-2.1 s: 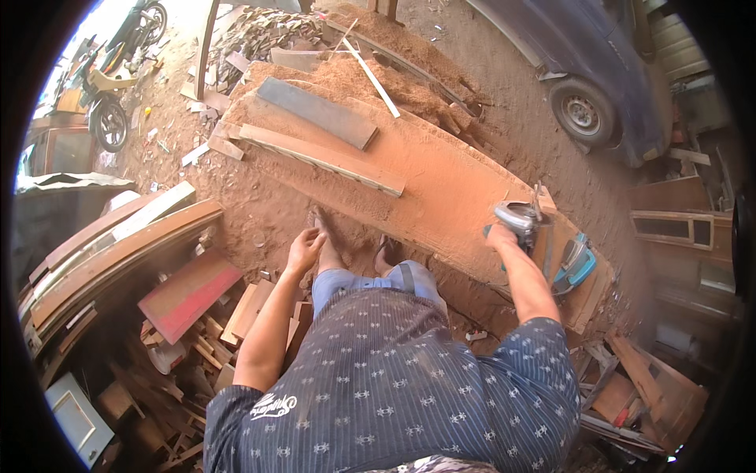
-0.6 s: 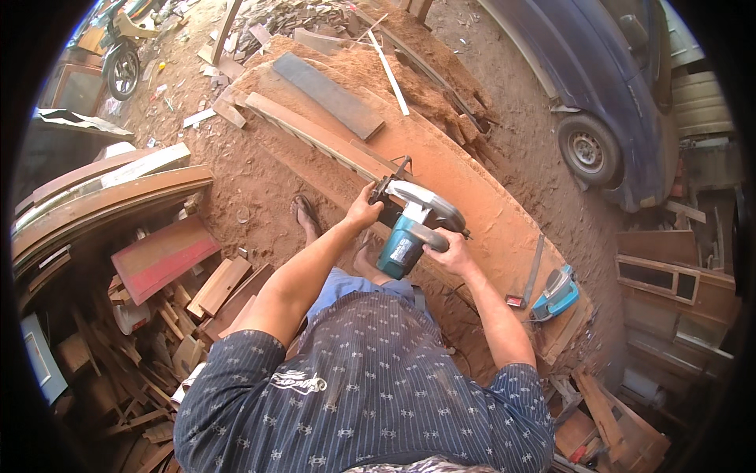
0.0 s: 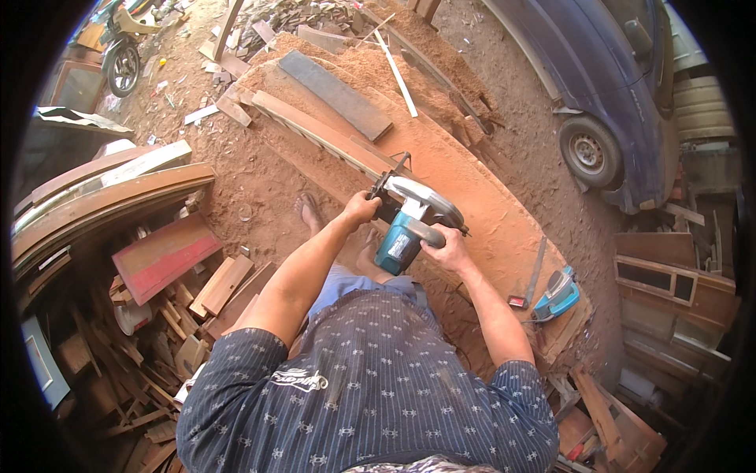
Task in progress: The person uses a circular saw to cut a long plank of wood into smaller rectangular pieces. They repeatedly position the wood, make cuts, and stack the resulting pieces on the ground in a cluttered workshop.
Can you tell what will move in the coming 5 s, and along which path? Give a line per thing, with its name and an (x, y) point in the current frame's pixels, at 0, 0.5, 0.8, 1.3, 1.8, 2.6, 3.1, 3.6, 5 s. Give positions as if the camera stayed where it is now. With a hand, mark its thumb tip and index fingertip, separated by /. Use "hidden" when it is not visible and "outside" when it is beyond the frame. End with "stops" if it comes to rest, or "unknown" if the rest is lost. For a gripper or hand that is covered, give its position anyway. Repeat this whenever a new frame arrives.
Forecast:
teal circular saw: (412, 221) (395, 209) (384, 202) (363, 190) (354, 183) (323, 163) (302, 150) (276, 137) (234, 113)
left hand: (380, 200)/(378, 201) (367, 194)/(366, 195) (359, 189)/(357, 190) (343, 181)/(341, 182) (339, 174)/(338, 176) (311, 160)/(314, 162) (290, 149)/(292, 152) (276, 141)/(279, 142) (239, 120)/(242, 122)
right hand: (424, 242)/(427, 233) (409, 235)/(412, 225) (398, 228)/(402, 219) (379, 218)/(381, 209) (372, 207)/(377, 199) (338, 191)/(342, 183) (312, 178)/(317, 171) (291, 167)/(295, 158) (241, 136)/(247, 127)

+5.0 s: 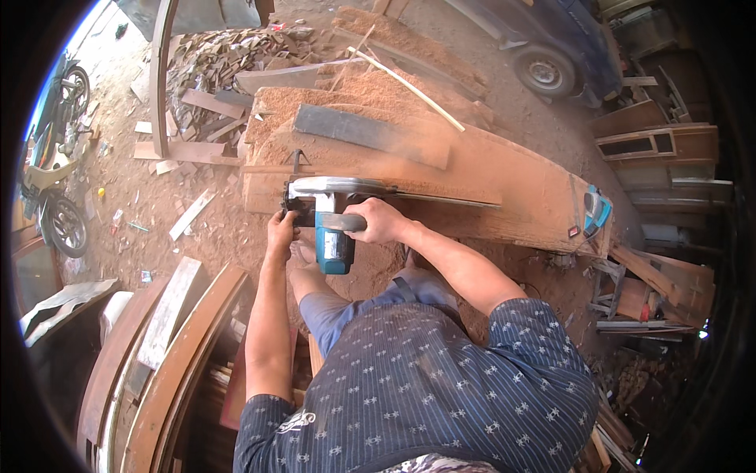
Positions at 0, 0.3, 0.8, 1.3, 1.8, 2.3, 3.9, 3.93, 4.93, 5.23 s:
teal circular saw: (332, 215) (301, 214) (499, 185) (573, 182) (546, 199) (547, 214) stops
thin board with long dark slots: hidden hidden (374, 206) (387, 210) (391, 209) (406, 250) (389, 319) (387, 317) hidden hidden
bunch of thin brown wood strips: hidden hidden hidden hidden hidden hidden (401, 290) (402, 294) (317, 34) hidden
thin white wood strip: (410, 86) (410, 86) (410, 86) (410, 86) (410, 86) (410, 86) (410, 86) (410, 86) (410, 86) (398, 66)
left hand: (294, 212)/(295, 213) (268, 210)/(270, 209) (355, 229)/(350, 237) (403, 222)/(398, 230) (415, 216)/(403, 233) (415, 264)/(403, 270) (399, 333)/(388, 331) (399, 331)/(388, 328) (393, 311)/(384, 314) (414, 325)/(404, 329)
right hand: (351, 235)/(346, 221) (316, 233)/(310, 214) (498, 198)/(495, 177) (558, 173)/(553, 158) (520, 215)/(521, 209) (481, 247)/(480, 244) (418, 300)/(412, 294) (422, 306)/(415, 298) (331, 18)/outside (414, 97)/(413, 85)

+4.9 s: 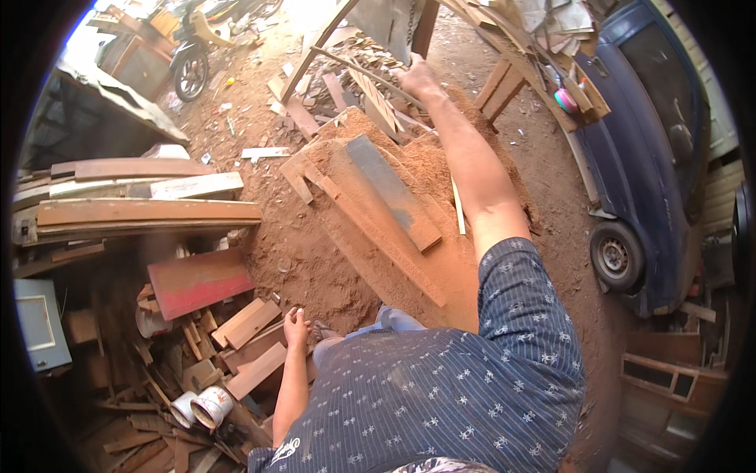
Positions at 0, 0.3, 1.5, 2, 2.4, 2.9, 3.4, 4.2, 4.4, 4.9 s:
thick pale plank with short notches: (376, 232) (376, 232) (376, 232) (375, 228) (393, 245) (380, 253) (379, 221) (364, 218) (367, 219) (374, 176)
thin white wood strip: (458, 208) (459, 152) (386, 113) hidden hidden hidden hidden hidden hidden hidden
dark grey plank: (393, 192) (393, 192) (393, 192) (393, 192) (393, 192) (393, 192) (393, 192) (390, 184) (392, 184) (451, 198)
left hand: (299, 310)/(295, 308) (305, 337)/(300, 336) (314, 366)/(312, 366) (320, 309)/(317, 305) (390, 272)/(393, 279) (389, 284)/(389, 280) (357, 235)/(372, 236) (371, 261)/(374, 270) (383, 267)/(375, 268) (395, 230)/(393, 234)
right hand: (392, 78)/(411, 62) (451, 186)/(459, 177) (397, 149)/(391, 152) (405, 283)/(420, 252) (415, 261)/(405, 267) (407, 267)/(395, 273) (413, 213)/(386, 220) (395, 226)/(407, 215) (410, 244)/(424, 209) (481, 234)/(463, 234)

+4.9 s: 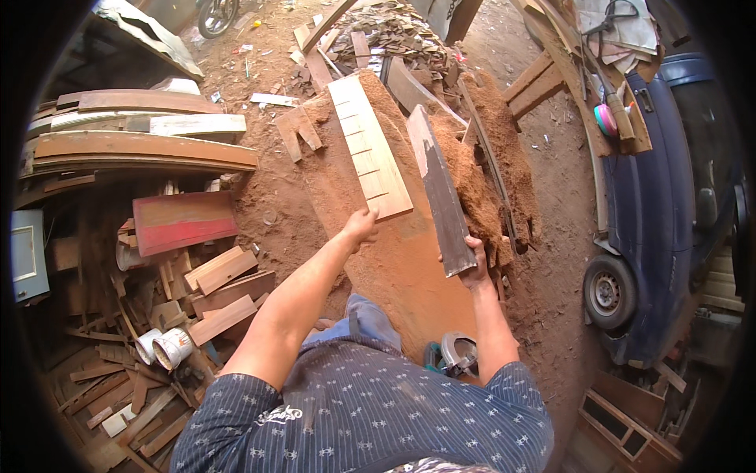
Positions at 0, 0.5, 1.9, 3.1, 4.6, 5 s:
dark grey plank: (441, 192) (469, 187) hidden (488, 187) stops
reddish plank with notched edge: hidden hidden (255, 381) (263, 362) (347, 230) (350, 225)
left hand: (377, 209)/(376, 212) (283, 299)/(280, 299) (256, 380)/(251, 383) (228, 410)/(220, 399) (263, 330)/(258, 323) (269, 314)/(266, 306)
right hand: (468, 238)/(449, 232) (480, 225)/(473, 216) (377, 334)/(388, 324) (308, 355)/(289, 330) (391, 310)/(399, 307) (426, 345)/(432, 343)

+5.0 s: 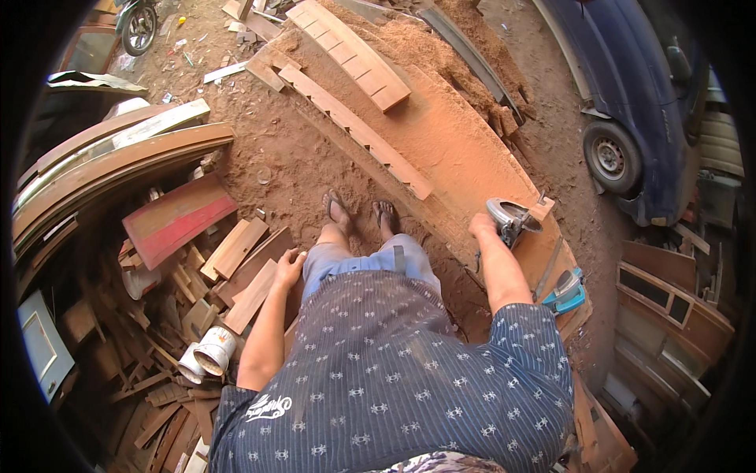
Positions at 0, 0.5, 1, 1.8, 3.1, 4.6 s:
teal circular saw: (510, 222) (526, 263) (464, 275) (445, 250) (420, 224) (382, 195)
left hand: (304, 253)/(297, 249) (414, 212)/(409, 202) (437, 231)/(426, 221) (417, 216)/(409, 207) (397, 198)/(391, 203) (362, 171)/(358, 174)
right hand: (472, 229)/(476, 226) (532, 258)/(530, 266) (466, 306)/(469, 290) (446, 270)/(453, 262) (427, 249)/(432, 241) (387, 220)/(395, 213)

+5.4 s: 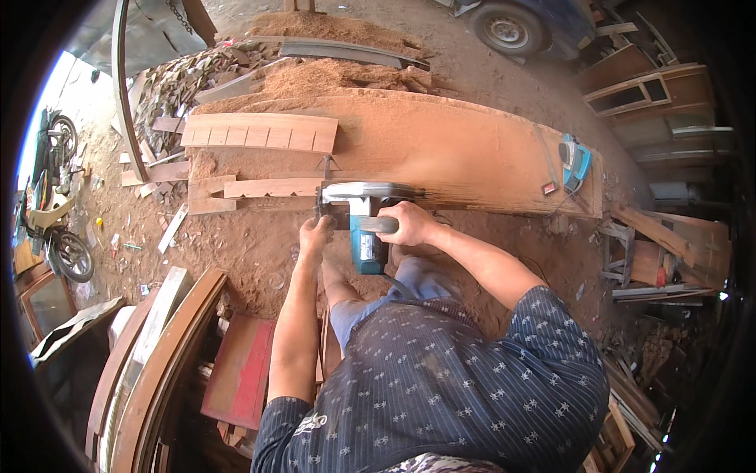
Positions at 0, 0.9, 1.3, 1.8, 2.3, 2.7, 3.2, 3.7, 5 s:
teal circular saw: (366, 220) (341, 216) (325, 219) (316, 215) (297, 214) (282, 216) (266, 214) (250, 214) (157, 217)
left hand: (327, 216)/(329, 219) (304, 214)/(307, 216) (293, 213)/(294, 216) (287, 212)/(291, 217) (272, 212)/(276, 216) (258, 213)/(262, 217) (245, 212)/(249, 216) (231, 213)/(237, 217) (131, 208)/(128, 214)
right hand: (382, 236)/(381, 223) (349, 233)/(353, 220) (335, 232)/(337, 222) (326, 229)/(328, 218) (304, 230)/(307, 220) (284, 232)/(290, 221) (264, 235)/(272, 221) (248, 235)/(257, 221) (167, 223)/(171, 213)

